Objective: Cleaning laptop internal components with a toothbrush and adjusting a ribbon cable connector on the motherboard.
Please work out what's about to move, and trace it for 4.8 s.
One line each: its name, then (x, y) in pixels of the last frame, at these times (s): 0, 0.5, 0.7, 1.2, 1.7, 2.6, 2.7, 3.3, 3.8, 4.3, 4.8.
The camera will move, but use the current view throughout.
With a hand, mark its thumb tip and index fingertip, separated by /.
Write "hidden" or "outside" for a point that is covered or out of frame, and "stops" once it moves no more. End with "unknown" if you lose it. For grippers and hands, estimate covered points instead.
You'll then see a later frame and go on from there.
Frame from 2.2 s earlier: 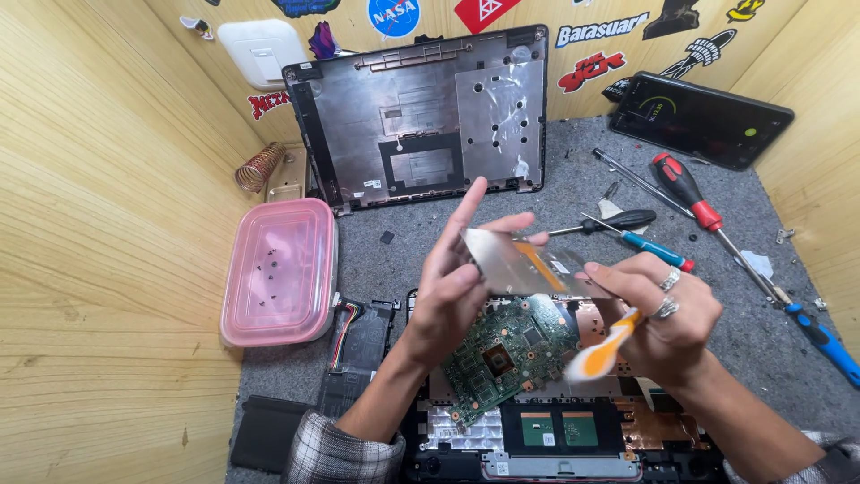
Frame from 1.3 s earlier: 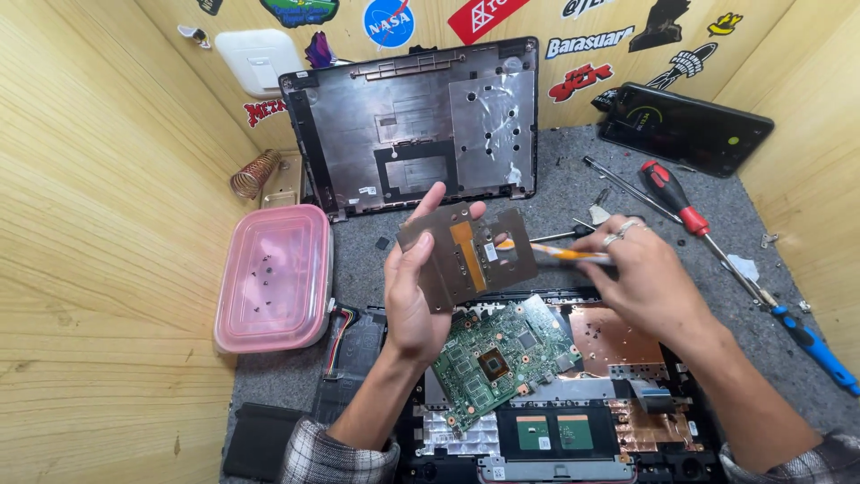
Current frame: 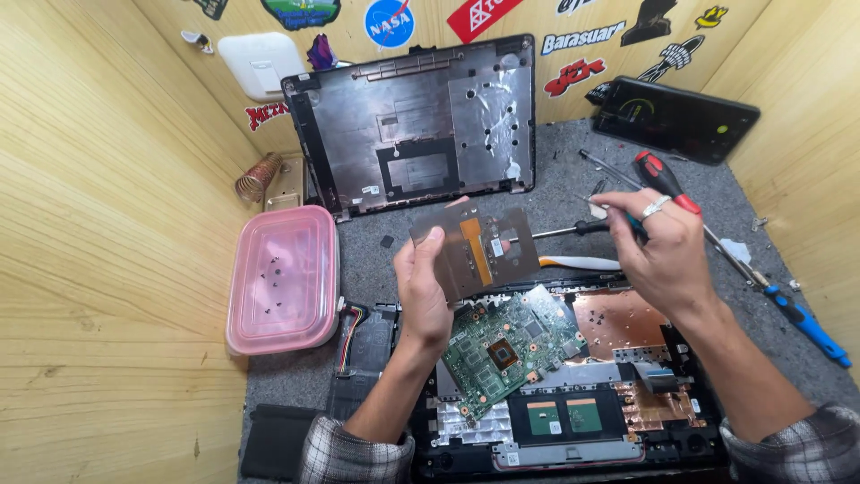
metal heatsink plate with orange strip: (474, 250) (491, 256) (489, 249) (494, 258) (492, 255) (491, 256) (493, 256) (490, 257) (491, 260) (488, 260) (497, 248)
small teal-handled screwdriver: (629, 221) (617, 229) (621, 224) (598, 239) (557, 218) (556, 224) (558, 227) (560, 228) (561, 225) (560, 231) (565, 222)
left hand: (436, 230)/(461, 213) (462, 222)/(482, 242) (458, 219)/(476, 233) (486, 244)/(479, 205) (473, 248)/(475, 204) (493, 248)/(483, 216) (494, 248)/(485, 217) (487, 255)/(481, 216) (486, 261)/(484, 218) (482, 257)/(480, 216) (504, 252)/(489, 208)
right hand: (611, 208)/(594, 199) (595, 217)/(587, 219) (595, 208)/(576, 207) (576, 245)/(575, 232) (561, 223)/(554, 215) (552, 236)/(556, 236) (546, 239)/(553, 241) (552, 240)/(551, 245) stops

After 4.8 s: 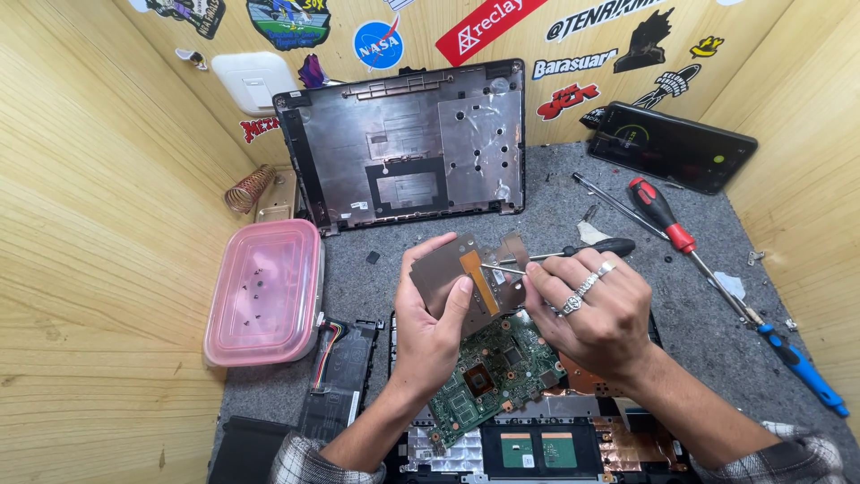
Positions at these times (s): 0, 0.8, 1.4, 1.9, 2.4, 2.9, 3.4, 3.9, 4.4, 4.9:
metal heatsink plate with orange strip: (473, 281) (471, 287) (470, 290) (472, 291) (474, 297) (461, 287) (470, 293) stops
small teal-handled screwdriver: (520, 272) (539, 272) (537, 277) (538, 281) (504, 285) (495, 294) (498, 287) stops
left hand: (479, 286)/(467, 239) (471, 288)/(462, 242) (464, 288)/(462, 242) stops
right hand: (532, 275)/(527, 275) (543, 284)/(505, 266) (537, 293)/(506, 272) (541, 291)/(506, 275) (541, 293)/(508, 283) (535, 296)/(504, 291) (536, 295)/(505, 285) (538, 289)/(502, 279) (537, 294)/(508, 285) (537, 291)/(504, 279)

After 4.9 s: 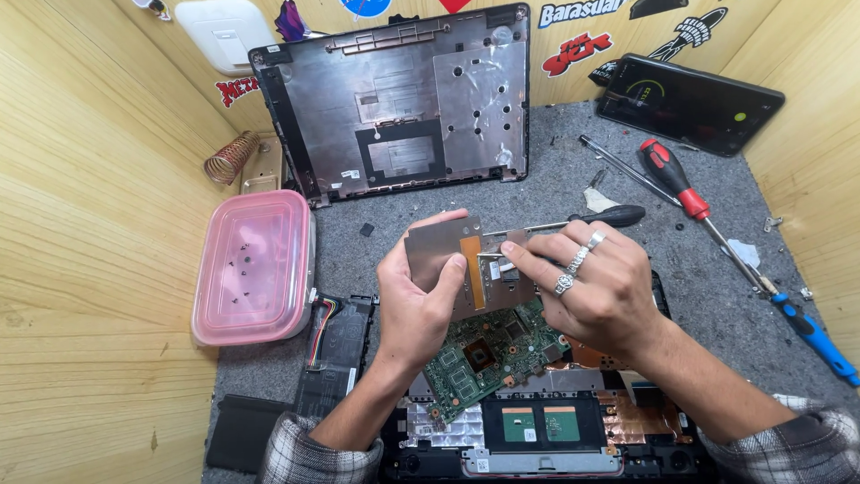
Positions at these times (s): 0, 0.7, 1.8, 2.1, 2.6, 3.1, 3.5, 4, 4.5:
metal heatsink plate with orange strip: (469, 268) (469, 269) (465, 258) (464, 250) (471, 254) (474, 255) (473, 256) (474, 257) (472, 264)
small teal-handled screwdriver: (500, 255) (499, 258) (546, 264) (492, 252) (496, 249) (498, 250) stops
left hand: (460, 262)/(464, 216) (461, 263)/(463, 216) (458, 257)/(456, 206) (463, 249)/(450, 203) (471, 258)/(451, 222) stops
right hand: (542, 264)/(507, 250) (540, 264)/(510, 254) (537, 266)/(501, 251) (524, 270)/(496, 255) (526, 267)/(501, 258) (531, 266)/(504, 254) (525, 264)/(502, 259) (531, 264)/(506, 259) (539, 262)/(512, 260)

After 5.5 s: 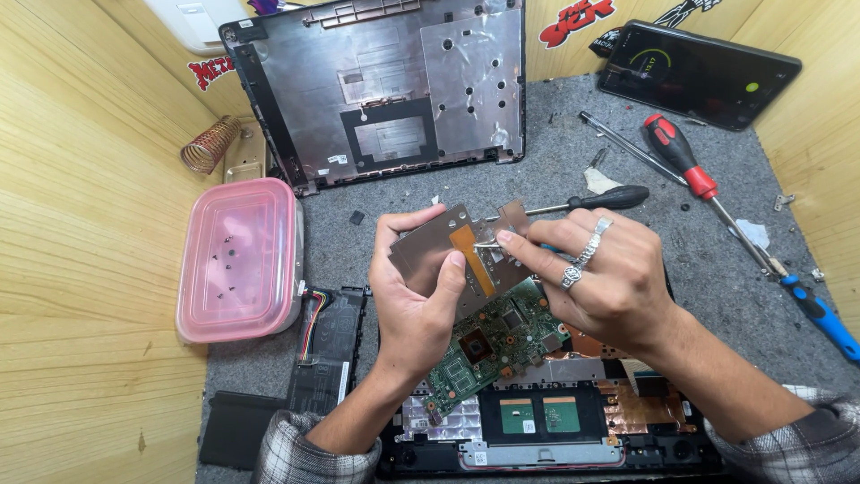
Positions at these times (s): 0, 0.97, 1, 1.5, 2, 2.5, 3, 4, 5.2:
metal heatsink plate with orange strip: (464, 257) (465, 259) (466, 259) (464, 262) (464, 260) (465, 262) (466, 262) (491, 272) (470, 212)
small teal-handled screwdriver: (494, 246) (499, 248) (499, 248) (498, 256) (497, 252) (500, 253) (502, 254) (580, 243) (486, 239)
left hand: (462, 254)/(447, 208) (465, 258)/(452, 212) (465, 258)/(452, 211) (463, 257)/(446, 222) (461, 255)/(444, 220) (464, 256)/(447, 222) (463, 255)/(448, 220) (497, 264)/(493, 213) (467, 242)/(469, 259)
right hand: (541, 250)/(506, 244) (539, 249)/(513, 249) (539, 249)/(514, 249) (533, 254)/(509, 249) (532, 249)/(505, 248) (534, 245)/(509, 249) (532, 248)/(510, 251) (522, 262)/(511, 222) (524, 266)/(499, 241)

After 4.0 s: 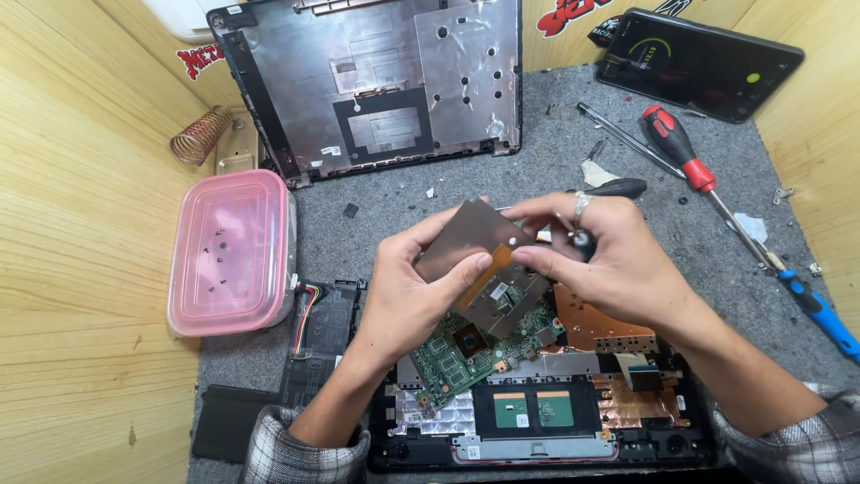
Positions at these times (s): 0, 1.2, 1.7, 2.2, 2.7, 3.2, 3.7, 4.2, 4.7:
metal heatsink plate with orange strip: (485, 266) (464, 205) (458, 204) (460, 206) (466, 209) (469, 211) (476, 218) (500, 235) (502, 241)
small teal-handled screwdriver: (576, 237) (480, 233) (477, 237) (477, 235) (557, 262) (540, 258) (540, 267) (537, 283) (551, 268)
left hand: (491, 258)/(488, 206) (461, 235)/(464, 253) (455, 232)/(458, 249) (458, 232)/(460, 246) (462, 235)/(466, 249) (466, 237)/(470, 252) (473, 248)/(471, 270) (483, 277)/(481, 301) (484, 285)/(483, 310)
right hand: (517, 256)/(506, 216) (519, 260)/(493, 234) (532, 260)/(491, 240) (545, 272)/(486, 236) (537, 259)/(491, 232) (542, 263)/(490, 233) (525, 257)/(508, 239) (516, 270)/(505, 263) (514, 265)/(516, 248)

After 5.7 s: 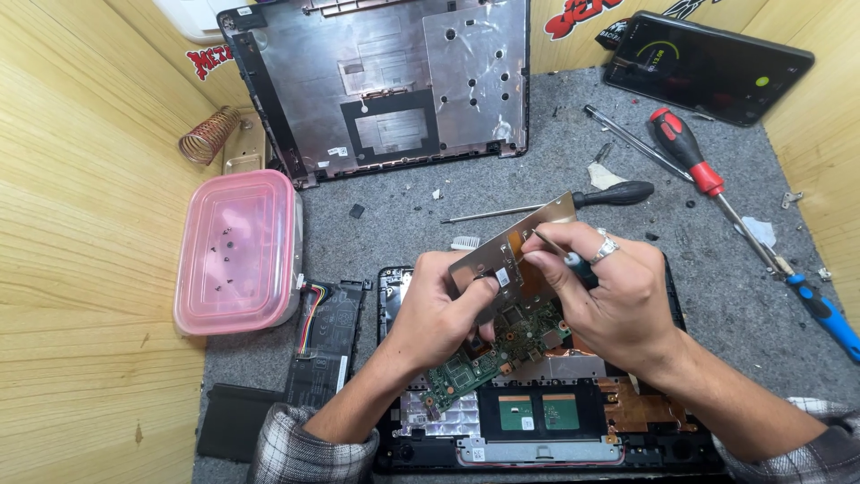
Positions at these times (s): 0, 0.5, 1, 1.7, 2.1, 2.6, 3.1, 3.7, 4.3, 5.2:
metal heatsink plate with orange strip: (517, 253) (517, 259) (515, 270) (522, 283) (525, 283) (522, 282) (506, 274) (522, 280) (496, 266) (465, 221)
small teal-handled screwdriver: (571, 259) (579, 253) (587, 249) (610, 241) (620, 232) (645, 187) (625, 163) (616, 167) (614, 169) (557, 267)
left hand: (497, 281)/(484, 315) (493, 288)/(510, 316) (492, 286)/(496, 318) (491, 289)/(494, 326) (493, 292)/(493, 326) (489, 291)/(495, 321) (477, 285)/(477, 272) (521, 286)/(513, 296) (510, 260)/(493, 281) (436, 234)/(459, 275)
right hand: (535, 256)/(536, 240) (542, 247)/(543, 235) (547, 239)/(546, 234) (565, 228)/(563, 228) (575, 218)/(573, 220) (599, 172)/(598, 181) (597, 163)/(596, 167) (582, 169)/(588, 178) (599, 165)/(593, 174) (525, 271)/(501, 252)

